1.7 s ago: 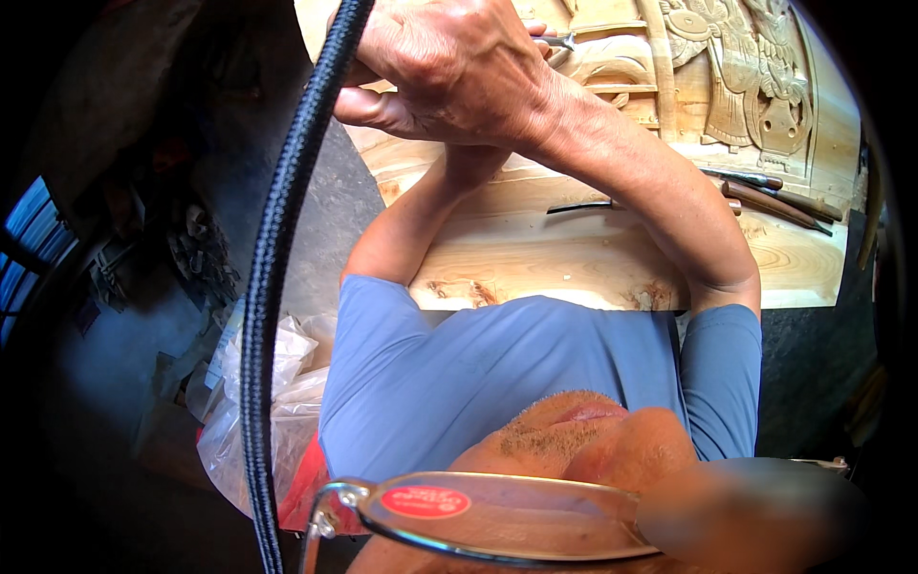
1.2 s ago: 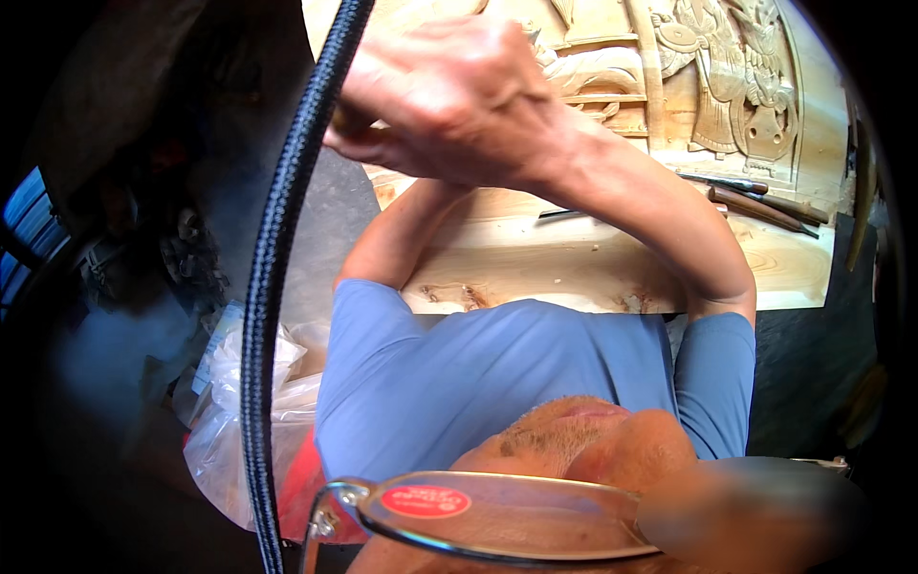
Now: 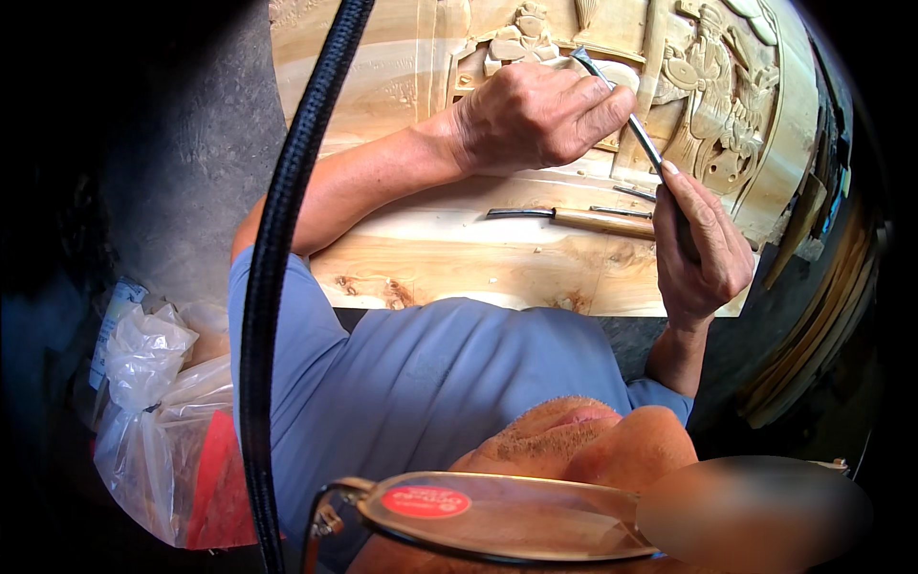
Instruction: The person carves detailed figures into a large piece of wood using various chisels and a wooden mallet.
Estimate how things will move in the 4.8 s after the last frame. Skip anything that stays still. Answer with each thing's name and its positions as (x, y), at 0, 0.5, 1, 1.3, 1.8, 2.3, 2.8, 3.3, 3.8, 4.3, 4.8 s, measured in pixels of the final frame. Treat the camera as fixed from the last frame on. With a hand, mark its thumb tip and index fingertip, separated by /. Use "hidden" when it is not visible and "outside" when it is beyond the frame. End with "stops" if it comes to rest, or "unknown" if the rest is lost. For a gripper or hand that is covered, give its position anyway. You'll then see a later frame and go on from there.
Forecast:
long bent chisel with flared blade and dark wooden handle: (650, 152) (649, 151) (648, 149) (646, 163) (636, 177) (628, 176) (644, 164) (644, 158) stops
right hand: (667, 186)/(673, 166) (669, 185)/(674, 166) (666, 182)/(672, 163) (663, 216)/(665, 183) (609, 228)/(649, 200) (598, 215)/(642, 192) (642, 202)/(663, 176) (646, 195)/(663, 169) (649, 191)/(667, 167) stops

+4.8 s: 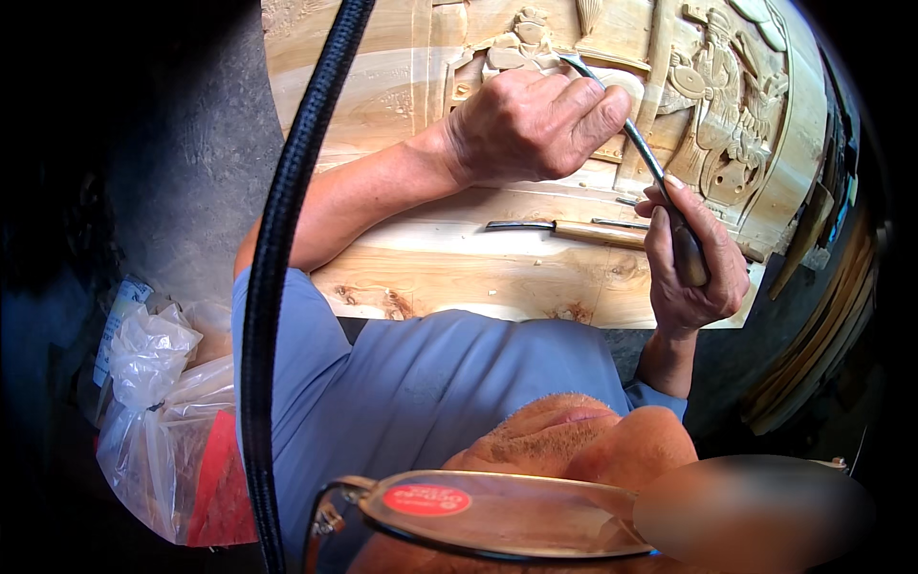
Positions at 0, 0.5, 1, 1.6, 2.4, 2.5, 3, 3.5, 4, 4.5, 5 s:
long bent chisel with flared blade and dark wooden handle: (654, 168) (652, 167) (654, 163) (644, 171) (643, 169) (644, 170) (641, 170) (643, 169) (639, 171) (717, 179) (732, 183)
left hand: (588, 115)/(624, 93) (588, 114)/(623, 92) (600, 120)/(649, 101) (601, 125)/(635, 105) (594, 124)/(631, 102) (594, 124)/(632, 103) (592, 127)/(629, 106) (595, 126)/(633, 106) (593, 128)/(623, 109) (563, 87)/(589, 54) (564, 102)/(566, 82)
right hand: (654, 202)/(672, 177) (653, 200)/(670, 177) (650, 207)/(668, 191) (642, 213)/(649, 198) (639, 205)/(647, 188) (640, 206)/(647, 189) (641, 209)/(647, 190) (641, 208)/(646, 191) (638, 210)/(645, 191) (716, 234)/(731, 211) (746, 238)/(765, 213)

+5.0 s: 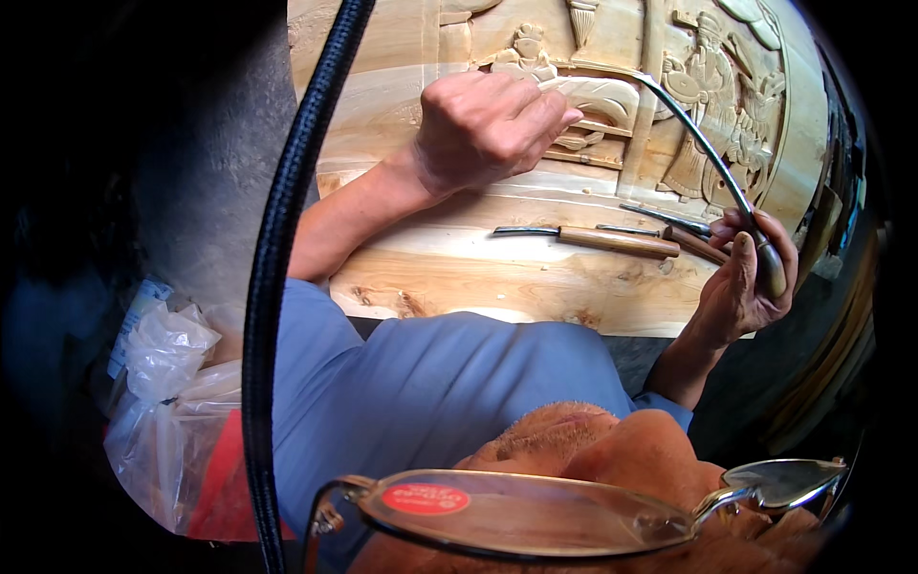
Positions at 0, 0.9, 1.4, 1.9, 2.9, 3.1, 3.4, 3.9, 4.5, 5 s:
long bent chisel with flared blade and dark wooden handle: (727, 181) hidden hidden hidden hidden hidden hidden hidden (683, 148) (676, 192)
left hand: (564, 112)/(563, 93) (568, 39)/(564, 21) (569, 36)/(563, 24) (567, 38)/(557, 25) (573, 40)/(574, 31) (574, 40)/(574, 31) (576, 43)/(577, 32) (587, 45)/(580, 30) (562, 84)/(580, 61) (592, 128)/(610, 111)

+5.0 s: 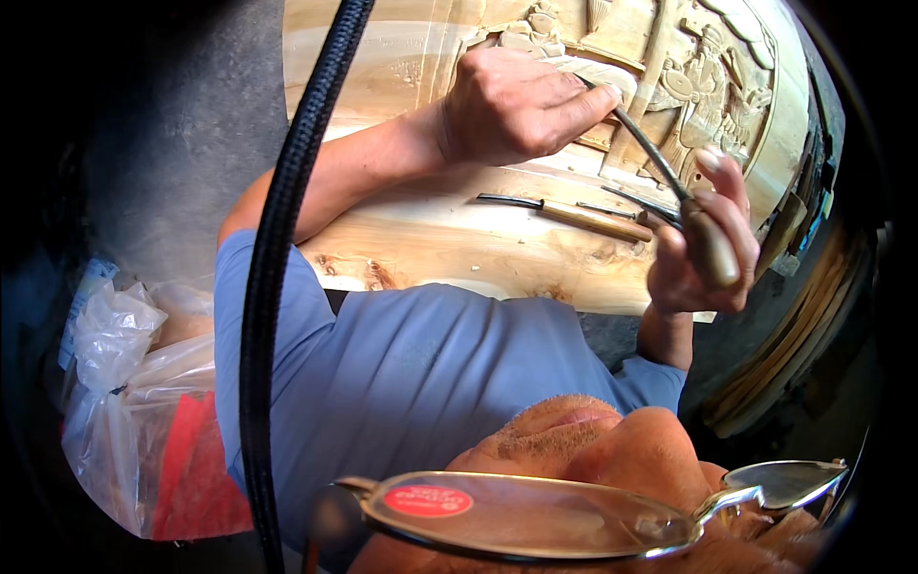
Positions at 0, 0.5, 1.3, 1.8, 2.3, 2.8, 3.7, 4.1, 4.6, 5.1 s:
long bent chisel with flared blade and dark wooden handle: (670, 178) (595, 162) (583, 147) (582, 147) (582, 148) (580, 145) (578, 146) (577, 145) (584, 146) (590, 145)
left hand: (588, 110)/(610, 96) (583, 146)/(628, 114) (573, 117)/(595, 90) (566, 127)/(601, 79) (569, 125)/(594, 81) (572, 117)/(595, 83) (572, 118)/(596, 82) (573, 120)/(596, 78) (574, 126)/(598, 83) (577, 119)/(602, 83)
right hand: (640, 213)/(699, 189) (513, 311)/(572, 204) (515, 330)/(568, 192) (516, 326)/(562, 190) (515, 326)/(561, 187) (515, 323)/(561, 188) (510, 317)/(561, 187) (500, 311)/(557, 179) (511, 310)/(569, 182) (514, 309)/(578, 182)

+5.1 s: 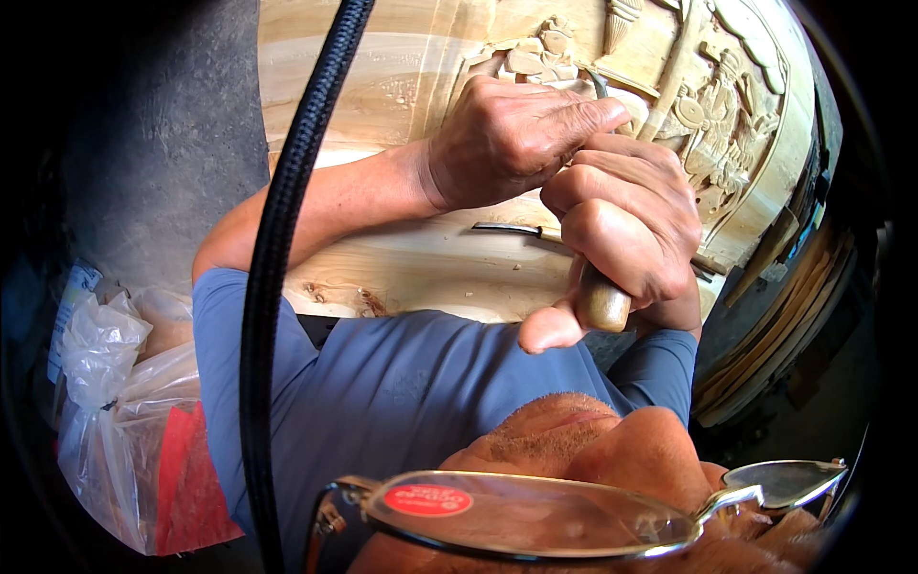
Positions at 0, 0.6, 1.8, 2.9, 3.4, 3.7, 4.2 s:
right hand: (519, 368)/(592, 236) (506, 354)/(583, 231) (508, 359)/(571, 237) (510, 368)/(574, 242) (510, 360)/(573, 238) stops

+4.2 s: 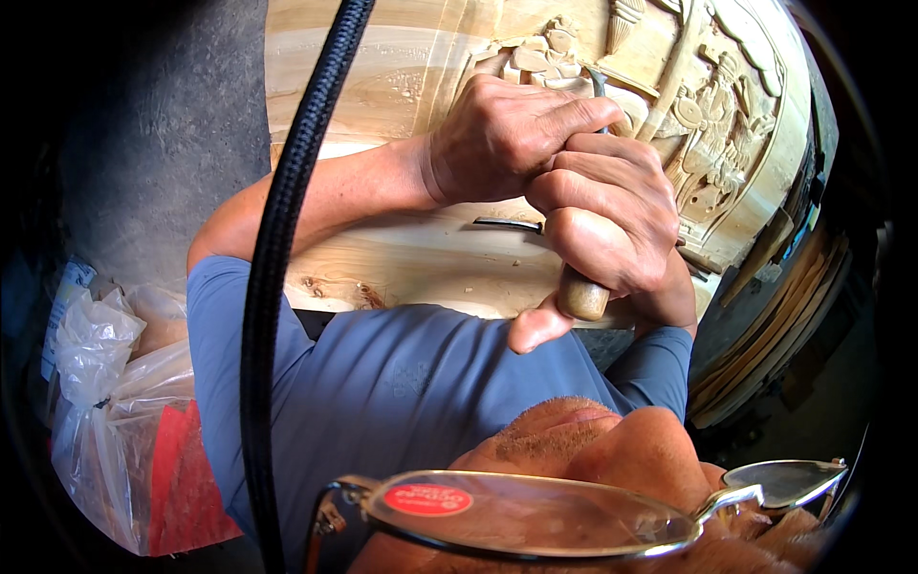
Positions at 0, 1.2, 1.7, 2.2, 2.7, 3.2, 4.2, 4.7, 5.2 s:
long bent chisel with flared blade and dark wooden handle: (595, 188) (591, 188) (594, 192) (666, 269) (671, 269) (658, 257) (577, 186) stops
left hand: (589, 151)/(613, 115) (591, 158)/(615, 119) (590, 155)/(626, 121) (582, 80)/(602, 59) (577, 56)/(585, 46) (595, 162)/(620, 131) (568, 148)/(600, 119) stops
right hand: (512, 349)/(577, 231) (499, 339)/(574, 234) (485, 325)/(572, 245) (549, 288)/(626, 280) (559, 295)/(630, 284) (547, 305)/(610, 290) (483, 321)/(556, 232) (479, 294)/(555, 236) (474, 293)/(551, 242)

